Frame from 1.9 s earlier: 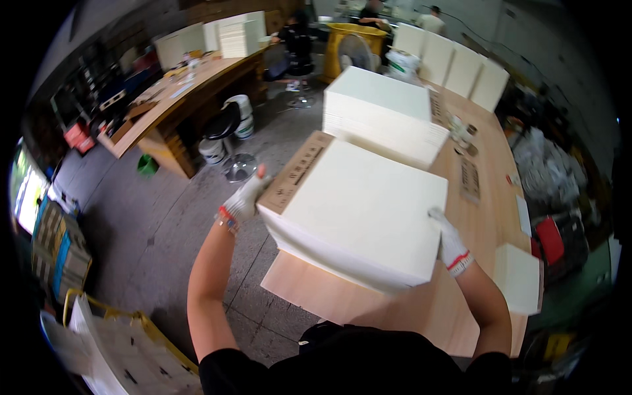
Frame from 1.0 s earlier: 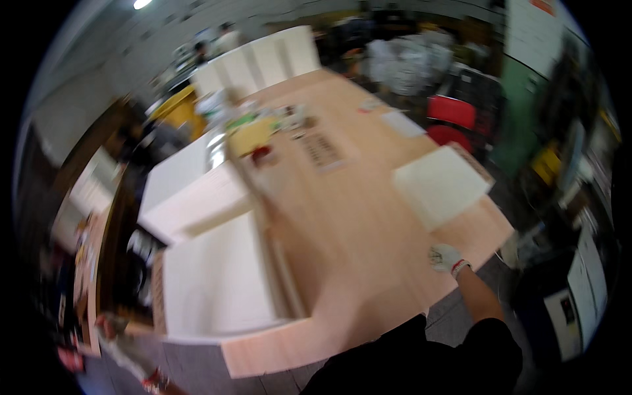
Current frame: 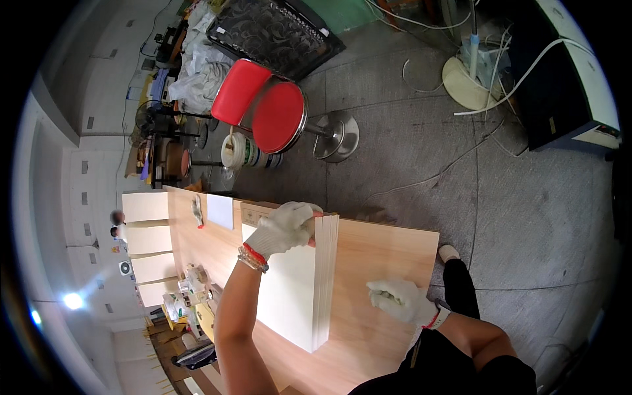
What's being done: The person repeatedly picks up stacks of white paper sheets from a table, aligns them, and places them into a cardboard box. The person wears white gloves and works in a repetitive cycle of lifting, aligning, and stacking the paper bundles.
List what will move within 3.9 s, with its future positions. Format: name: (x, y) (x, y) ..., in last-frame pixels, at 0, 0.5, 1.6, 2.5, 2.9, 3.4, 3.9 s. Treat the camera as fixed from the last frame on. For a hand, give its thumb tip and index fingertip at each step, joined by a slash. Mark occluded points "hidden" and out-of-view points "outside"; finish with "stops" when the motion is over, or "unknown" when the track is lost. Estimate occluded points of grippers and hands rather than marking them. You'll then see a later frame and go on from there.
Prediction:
bundle of white sketch pads with brown header: (288, 281) (290, 281) (290, 272) (294, 277) (315, 280) (306, 301) (336, 373)
left hand: (309, 227)/(314, 215) (309, 244)/(309, 221) (328, 215)/(314, 221) (247, 293)/(226, 285) (281, 322)/(278, 316) (290, 347)/(274, 342) outside
right hand: (379, 301)/(372, 287) (377, 307)/(371, 291) (391, 249)/(379, 239) (269, 234)/(282, 218) (293, 271)/(263, 226) (323, 294)/(281, 233) (400, 340)/(360, 323)

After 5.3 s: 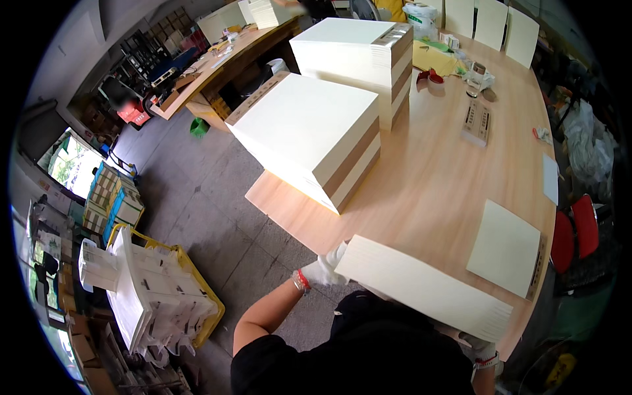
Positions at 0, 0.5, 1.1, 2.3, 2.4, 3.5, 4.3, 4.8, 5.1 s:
bundle of white sketch pads with brown header: (425, 288) (420, 302) (425, 287) (297, 103) (297, 104) (296, 108) (319, 119) (309, 113) (310, 113)
left hand: (347, 273)/(352, 247) (353, 288)/(353, 238) (352, 269)/(360, 245) (267, 70)/(275, 69) (269, 70)/(278, 70) (236, 131)/(243, 126) (218, 125)/(236, 116) (207, 117)/(235, 108) (206, 119)/(232, 109)
right hand: (468, 330)/(472, 317) (474, 326)/(477, 313) (468, 318)/(467, 307) (369, 65)/(369, 71) (367, 65)/(368, 71) (363, 105)/(364, 106) (391, 115)/(393, 111) (357, 163)/(367, 147) (361, 157)/(367, 144)

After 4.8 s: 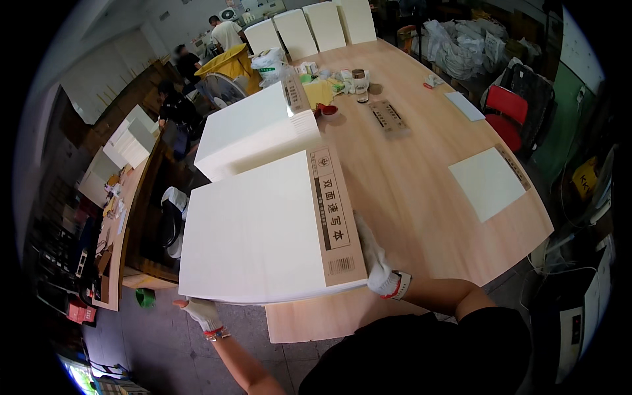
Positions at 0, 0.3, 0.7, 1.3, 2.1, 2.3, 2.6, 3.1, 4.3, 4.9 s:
bundle of white sketch pads with brown header: (272, 229) (277, 227) (280, 227) (277, 224) (278, 228) (278, 224) (266, 229) (274, 223) (308, 215) (308, 215)
left hand: (169, 301)/(185, 272) (171, 304)/(183, 275) (174, 303)/(184, 279) (165, 293)/(178, 273) (163, 281)/(182, 259) (159, 284)/(176, 260) (176, 284)/(181, 269) (175, 285)/(182, 270) (454, 277)/(447, 274) (514, 209)/(507, 196)
right hand: (362, 238)/(353, 218) (365, 232)/(352, 215) (340, 158)/(331, 150) (348, 157)/(336, 150) (342, 190)/(338, 171) (348, 189)/(346, 170) (345, 191)/(347, 170) (346, 201)/(340, 179) (501, 210)/(506, 199) (550, 227)/(546, 223)

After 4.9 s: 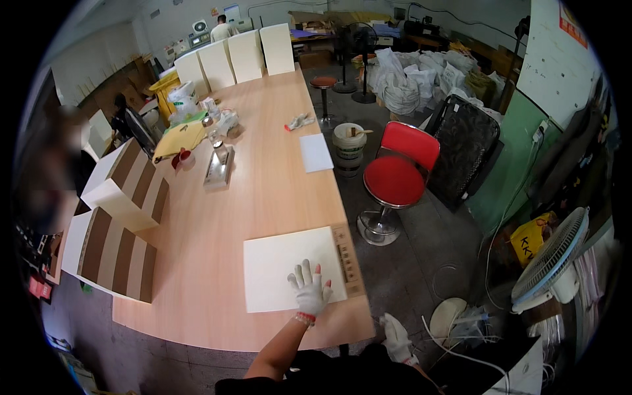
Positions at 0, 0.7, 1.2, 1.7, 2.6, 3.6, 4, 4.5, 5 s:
red swivel chair with backrest: (399, 168) (399, 168) (399, 168) (400, 163) (391, 142) hidden hidden hidden hidden
left hand: (327, 289)/(315, 272) (331, 290)/(321, 271) (356, 244)/(350, 231) (395, 135)/(384, 133) (400, 137)/(388, 133) (335, 93)/(326, 91) (321, 88)/(313, 87) (316, 87)/(309, 88) (298, 70)/(294, 69)
right hand: (387, 326)/(387, 316) (467, 270)/(464, 277) (468, 233)/(464, 238) (472, 198)/(468, 202) (418, 130)/(416, 136) (364, 95)/(365, 97) (344, 98)/(346, 98) (328, 97)/(331, 105) (340, 95)/(340, 99)

